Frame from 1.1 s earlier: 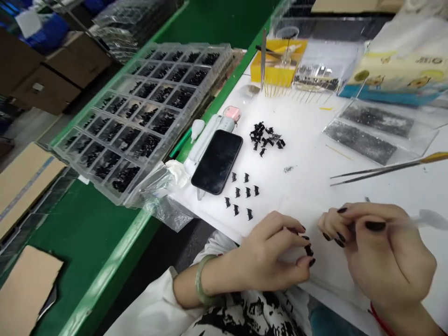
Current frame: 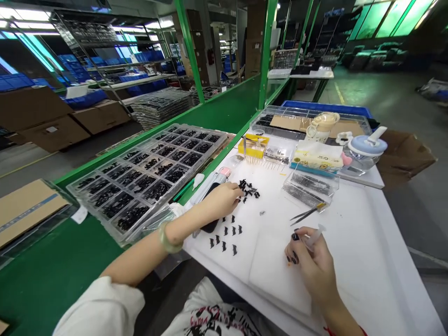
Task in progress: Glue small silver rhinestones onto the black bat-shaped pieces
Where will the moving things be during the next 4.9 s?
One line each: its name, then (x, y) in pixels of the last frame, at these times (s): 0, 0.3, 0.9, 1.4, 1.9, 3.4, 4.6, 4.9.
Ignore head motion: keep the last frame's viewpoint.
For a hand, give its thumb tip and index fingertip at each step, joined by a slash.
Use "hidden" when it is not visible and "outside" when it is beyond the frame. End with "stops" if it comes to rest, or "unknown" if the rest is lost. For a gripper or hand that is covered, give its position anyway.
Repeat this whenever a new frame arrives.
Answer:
clear syringe with orange tip: (305, 245) (304, 244) (307, 247) (337, 244) (326, 240) (331, 250) (319, 285) (325, 265)
left hand: (239, 204)/(241, 200) (250, 198)/(249, 192) (276, 285)/(293, 286) (276, 279)/(285, 265) (275, 277)/(280, 272) (275, 276)/(277, 271) (274, 274)/(280, 272) (273, 275)/(280, 272)
right hand: (293, 233)/(295, 236) (290, 234)/(293, 237) (296, 233)/(290, 236) (325, 225)/(334, 233) (326, 221)/(330, 229) (374, 248)/(326, 254) (292, 280)/(321, 329) (317, 243)/(343, 286)

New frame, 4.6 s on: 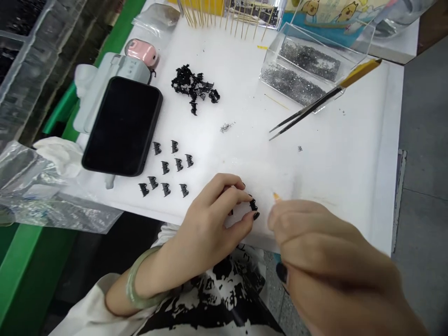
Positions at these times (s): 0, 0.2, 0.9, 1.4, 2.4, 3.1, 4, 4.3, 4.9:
clear syringe with orange tip: (322, 238) (351, 207) (324, 168) (324, 167) (324, 167) (312, 161) (296, 162) (295, 160) (298, 158)
black bat-shaped piece: (253, 204) (254, 205) (254, 204) (253, 205) (254, 204) (254, 206) (198, 180) stops
left hand: (243, 205)/(252, 204) (243, 206)/(252, 204) (242, 204)/(251, 201) (241, 204)/(250, 201) (242, 205)/(249, 202) (250, 211)/(257, 204) (195, 119)/(193, 109) (207, 103)/(202, 92) (247, 202)/(270, 211)

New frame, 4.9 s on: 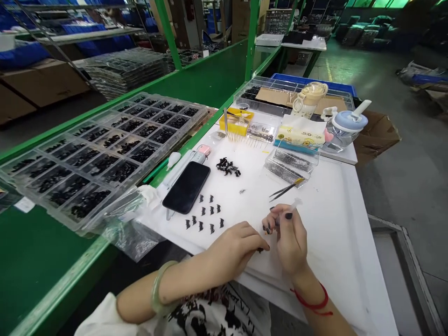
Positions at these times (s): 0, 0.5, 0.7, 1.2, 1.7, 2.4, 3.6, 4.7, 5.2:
clear syringe with orange tip: (283, 215) (285, 216) (284, 216) (284, 215) (299, 217) (307, 220) (290, 213) (304, 220) (302, 215)
black bat-shaped piece: (260, 249) (251, 236) (254, 239) (256, 242) (257, 246) stops
left hand: (254, 243)/(270, 253) (248, 246)/(253, 236) (245, 236)/(257, 238) (235, 250)/(250, 256) (254, 246)/(260, 242) (254, 246)/(258, 245) (259, 245)/(264, 238) (227, 245)/(231, 251) (156, 207)/(161, 196)
right hand: (284, 210)/(270, 214) (289, 208)/(272, 214) (288, 209)/(272, 214) (291, 207)/(275, 213) (320, 207)/(296, 210) (335, 203)/(305, 228) (300, 197)/(292, 211) (313, 197)/(308, 209) (309, 196)/(306, 208)

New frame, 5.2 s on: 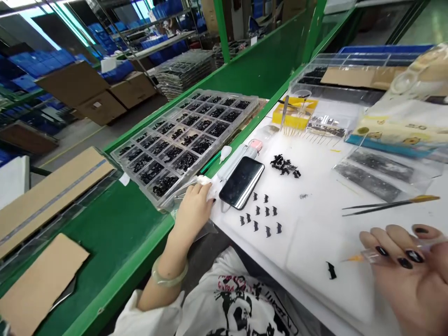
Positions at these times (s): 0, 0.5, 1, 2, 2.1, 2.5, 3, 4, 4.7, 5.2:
clear syringe with orange tip: (413, 247) outside hidden outside outside outside outside (447, 248) outside (445, 244)
crumpled white tissue: (204, 184) (260, 217) (389, 315) (387, 330) (389, 326) (375, 320) (363, 300) (383, 314) (358, 267) (375, 288)
left hand: (210, 197)/(214, 187) (247, 215)/(246, 209) (362, 291)/(352, 282) (380, 324)/(340, 281) (383, 327)/(334, 281) (363, 323)/(319, 277) (335, 307)/(309, 280) (384, 312)/(332, 284) (343, 277)/(324, 284) (373, 295)/(334, 276)
right hand: (434, 224)/(422, 239) outside unknown

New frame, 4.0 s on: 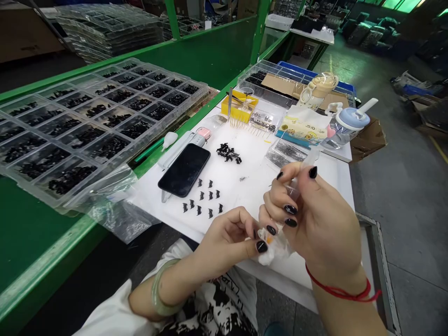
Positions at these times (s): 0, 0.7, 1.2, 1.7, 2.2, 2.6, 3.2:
clear syringe with orange tip: (294, 190) (331, 180) (296, 189) (334, 176) (368, 175) (345, 203) (312, 209)
crumpled white tissue: (272, 246) (265, 221) (272, 232) (204, 206) (129, 161) (143, 169) (143, 169)
left hand: (272, 245)/(248, 239) (256, 231)/(243, 240) (270, 237)/(250, 233) (202, 206)/(196, 209) (137, 174)/(143, 171) (158, 191)/(156, 193) (244, 233)/(257, 230)
right hand: (305, 155)/(285, 182) (342, 152)/(324, 169) (304, 156)/(289, 178) (345, 151)/(337, 164) (390, 139)/(378, 158) (404, 188)/(343, 203) (342, 192)/(316, 214)

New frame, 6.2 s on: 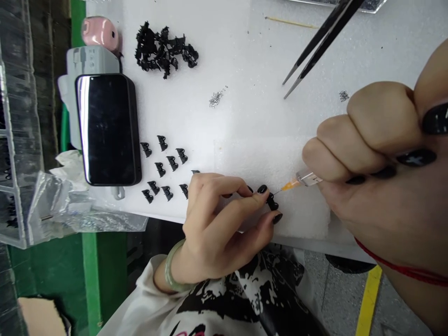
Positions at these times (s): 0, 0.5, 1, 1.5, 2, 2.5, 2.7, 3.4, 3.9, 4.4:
clear syringe with orange tip: hidden hidden hidden hidden hidden (399, 118) hidden (389, 115) hidden hidden
black bat-shaped piece: (272, 202) (270, 202) (265, 206) (267, 205) (268, 205) (269, 205) (269, 205) (269, 205) (278, 224) (281, 258)
left hand: (266, 202)/(270, 203) (267, 202)/(268, 203) (259, 205)/(270, 202) (262, 204)/(267, 200) (264, 205)/(266, 200) (264, 206)/(265, 200) (264, 204)/(266, 200) (259, 204)/(266, 200) (255, 206)/(275, 214) (269, 253)/(275, 224)

